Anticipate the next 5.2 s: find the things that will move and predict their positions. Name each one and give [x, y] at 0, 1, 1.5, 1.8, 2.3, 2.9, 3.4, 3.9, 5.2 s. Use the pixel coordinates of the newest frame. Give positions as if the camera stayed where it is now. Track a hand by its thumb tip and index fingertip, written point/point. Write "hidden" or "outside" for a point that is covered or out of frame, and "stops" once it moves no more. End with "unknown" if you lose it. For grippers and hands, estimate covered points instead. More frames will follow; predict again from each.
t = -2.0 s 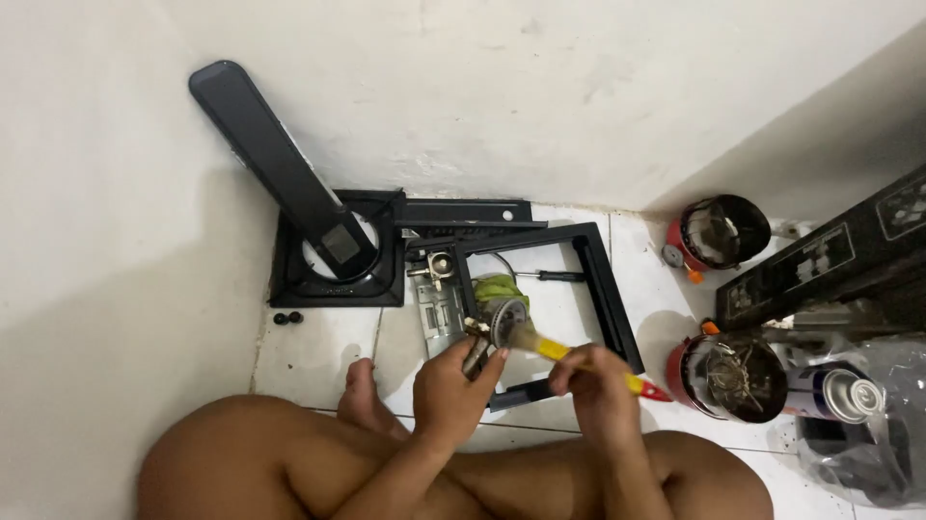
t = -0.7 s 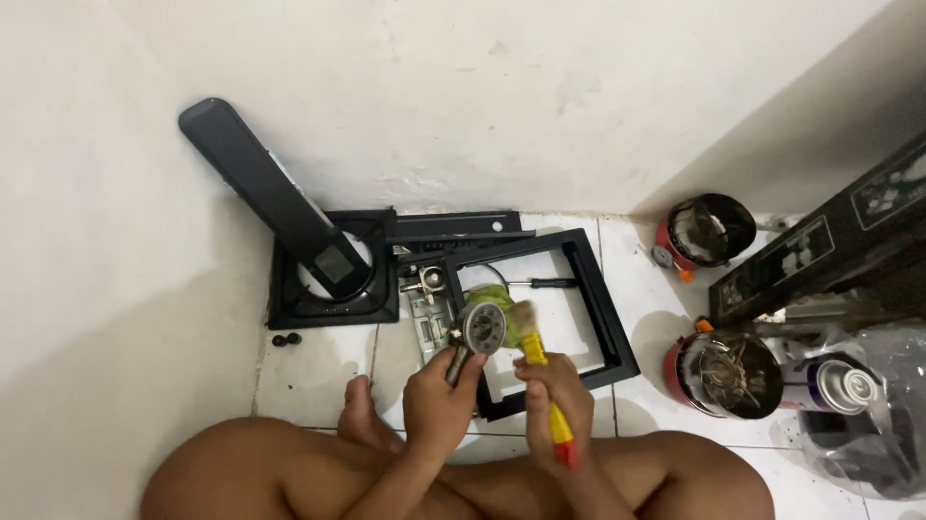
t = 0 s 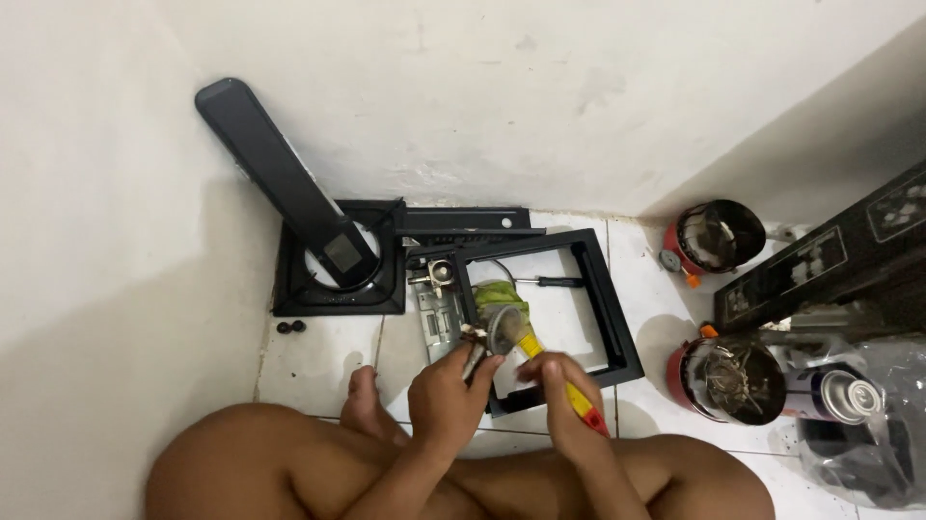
round metal stove burner with stem: [498, 334] [503, 347] [509, 347] [515, 349] [513, 346] [489, 317] [511, 327] [531, 350] [541, 365]
yellow paintbrush with red tip: [553, 373] [598, 359] [612, 351] [628, 357] [614, 352] [594, 345] [529, 330] stops
left hand: [497, 361]/[476, 358] [501, 370]/[479, 364] [507, 373]/[484, 361] [502, 380]/[485, 359] [504, 379]/[483, 357] [479, 356]/[485, 348] [494, 365]/[500, 350] [509, 384]/[511, 372] [507, 388]/[518, 383]
right hand: [551, 362]/[527, 375] [616, 345]/[596, 363] [625, 339]/[599, 341] [646, 345]/[627, 360] [631, 339]/[612, 357] [569, 355]/[581, 315] [593, 358]/[596, 329] [525, 385]/[552, 322] [525, 398]/[550, 327]

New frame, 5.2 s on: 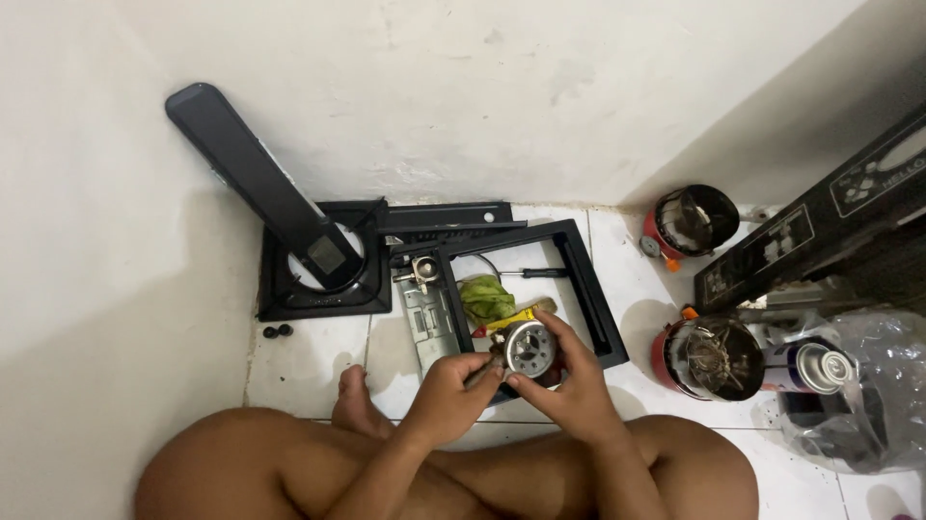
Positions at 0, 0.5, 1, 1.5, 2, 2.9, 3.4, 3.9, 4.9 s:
round metal stove burner with stem: [528, 351] [529, 357] [529, 366] [530, 366] [530, 367] [433, 288] [485, 309] [476, 313] [522, 350]
yellow paintbrush with red tip: [517, 318] [517, 318] [517, 318] [517, 318] [517, 318] [517, 318] [516, 321] [559, 323] [587, 378]
left hand: [496, 374]/[506, 370] [498, 375]/[507, 388] [497, 382]/[502, 401] [497, 382]/[505, 397] [498, 383]/[503, 400] [442, 335]/[447, 321] [464, 343]/[481, 326] [468, 341]/[490, 348] [511, 384]/[500, 393]
right hand: [513, 384]/[535, 314] [506, 389]/[533, 323] [511, 399]/[531, 334] [510, 398]/[530, 333] [510, 400]/[529, 333] [517, 366]/[509, 317] [506, 365]/[500, 341] [568, 304]/[577, 304] [595, 356]/[569, 323]

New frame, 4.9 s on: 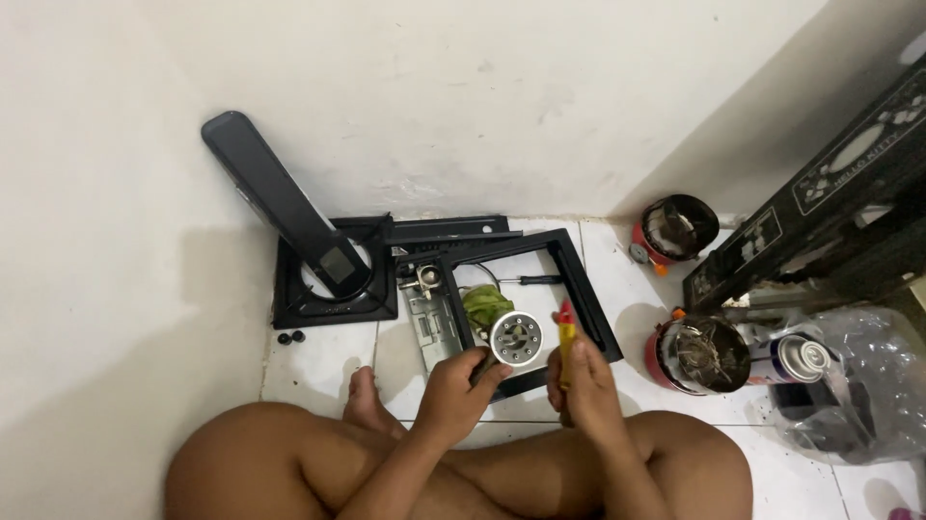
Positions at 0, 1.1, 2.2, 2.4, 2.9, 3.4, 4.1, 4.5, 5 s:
round metal stove burner with stem: [514, 339] [489, 315] [489, 314] [492, 320] stops
yellow paintbrush with red tip: [567, 354] [546, 358] [512, 353] [511, 358] [506, 360] [520, 348] [517, 353] [510, 354] [514, 374]
left hand: [505, 370]/[496, 379] [481, 349]/[479, 342] [474, 345]/[488, 336] [477, 352]/[486, 353] [481, 357]/[487, 355] [482, 358]/[485, 349] stops
right hand: [578, 341]/[555, 316] [517, 366]/[515, 354] [500, 364]/[493, 358] [511, 352]/[506, 354] [499, 357]/[503, 365] [526, 339]/[528, 353] [520, 346]/[524, 361] [517, 339]/[518, 356] [514, 343]/[517, 356]

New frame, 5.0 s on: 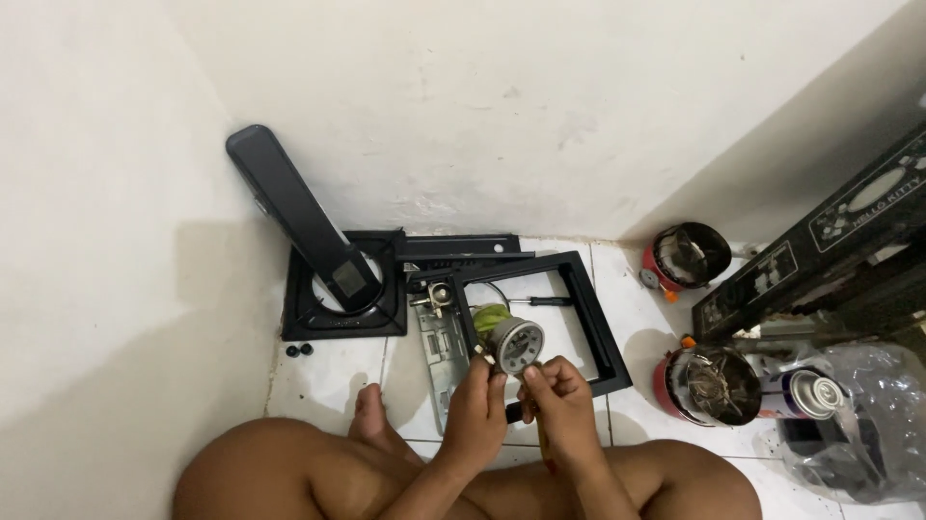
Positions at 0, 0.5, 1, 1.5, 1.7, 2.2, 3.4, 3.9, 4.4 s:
round metal stove burner with stem: [515, 347] [505, 344] [510, 346] [526, 356] [535, 368] [533, 372] [521, 358] [518, 349] [525, 360]
yellow paintbrush with red tip: [541, 412] [580, 389] [542, 376] [574, 365] [587, 361] [588, 368] [560, 398] [555, 404] [585, 370]
left hand: [500, 380]/[501, 373] [495, 378]/[498, 372] [495, 382]/[501, 371] [503, 386]/[507, 388] [508, 395]/[507, 392] [505, 398]/[506, 395] [501, 390]/[490, 390] [495, 382]/[495, 377] [503, 391]/[510, 383]
right hand: [532, 370]/[535, 384] [594, 342]/[577, 339] [533, 366]/[523, 366] [555, 360]/[553, 365] [566, 363]/[564, 339] [560, 366]/[559, 356] [517, 385]/[516, 373] [512, 388]/[514, 376] [569, 357]/[566, 348]

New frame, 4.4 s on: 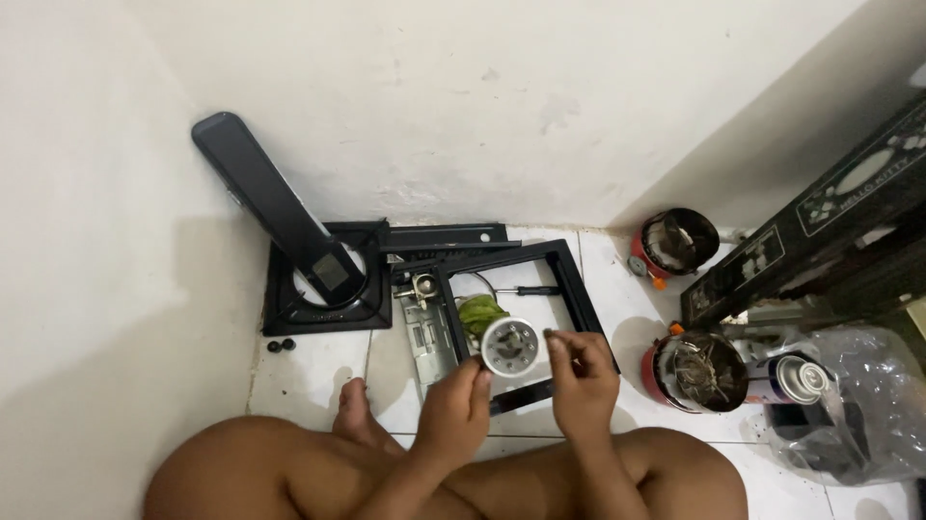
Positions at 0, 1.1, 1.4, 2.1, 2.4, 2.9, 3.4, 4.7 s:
round metal stove burner with stem: [508, 348] [508, 340] [508, 339] [501, 338] [500, 337] [495, 336] [488, 330] [513, 356]
yellow paintbrush with red tip: [569, 357] [544, 393] [530, 398] [517, 375] [517, 370] [536, 361] [533, 384] [545, 372]
left hand: [485, 380]/[493, 371] [487, 373]/[494, 358] [490, 374]/[491, 365] [486, 375]/[482, 371] [485, 374]/[484, 367] [482, 371]/[485, 366] [474, 358]/[489, 359] [485, 378]/[488, 382]
right hand: [552, 344]/[550, 335] [567, 342]/[545, 350] [528, 367]/[531, 365] [515, 368]/[525, 376] [510, 366]/[520, 371] [520, 343]/[528, 353] [555, 335]/[533, 330] [500, 390]/[521, 329]

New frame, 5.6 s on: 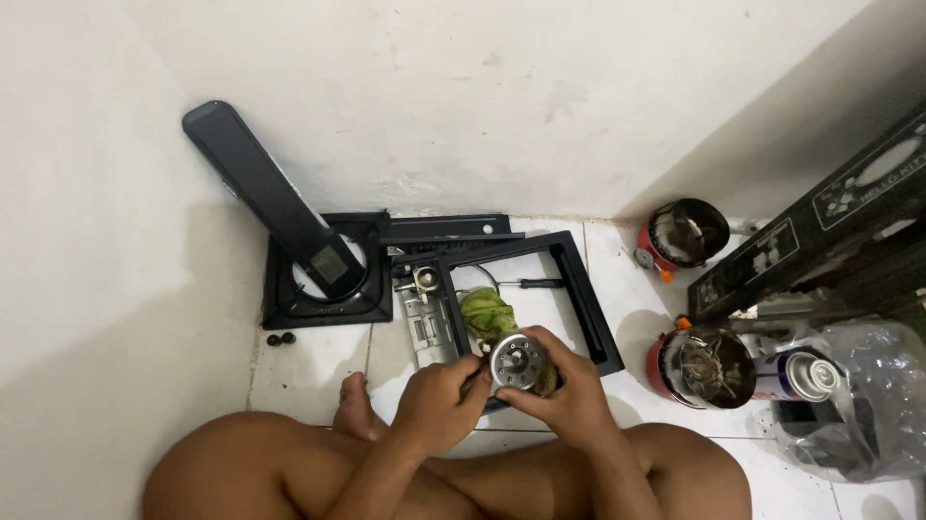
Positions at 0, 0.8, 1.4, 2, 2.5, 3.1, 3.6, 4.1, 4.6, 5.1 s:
round metal stove burner with stem: [515, 364] [499, 328] [507, 331] [507, 338] [495, 340] [492, 337] [505, 344] [486, 336] [501, 350] [475, 305]
yellow paintbrush with red tip: [548, 380] [537, 353] [554, 368] [556, 369] [552, 380] [532, 365] [542, 400] [555, 369] [568, 332] [544, 355]
left hand: [484, 380]/[483, 383] [474, 361]/[470, 332] [485, 368]/[479, 342] [491, 365]/[485, 348] [466, 345]/[468, 329] [463, 348]/[462, 318] [474, 352]/[475, 323] [460, 347]/[449, 319] [471, 352]/[466, 323] [466, 353]/[458, 317]
right hand: [500, 399]/[515, 339] [544, 341]/[529, 313] [528, 348]/[533, 315] [529, 343]/[531, 321] [553, 350]/[546, 320] [515, 357]/[512, 335] [537, 360]/[533, 359] [565, 330]/[558, 320] [559, 324]/[560, 317] [543, 341]/[562, 298]

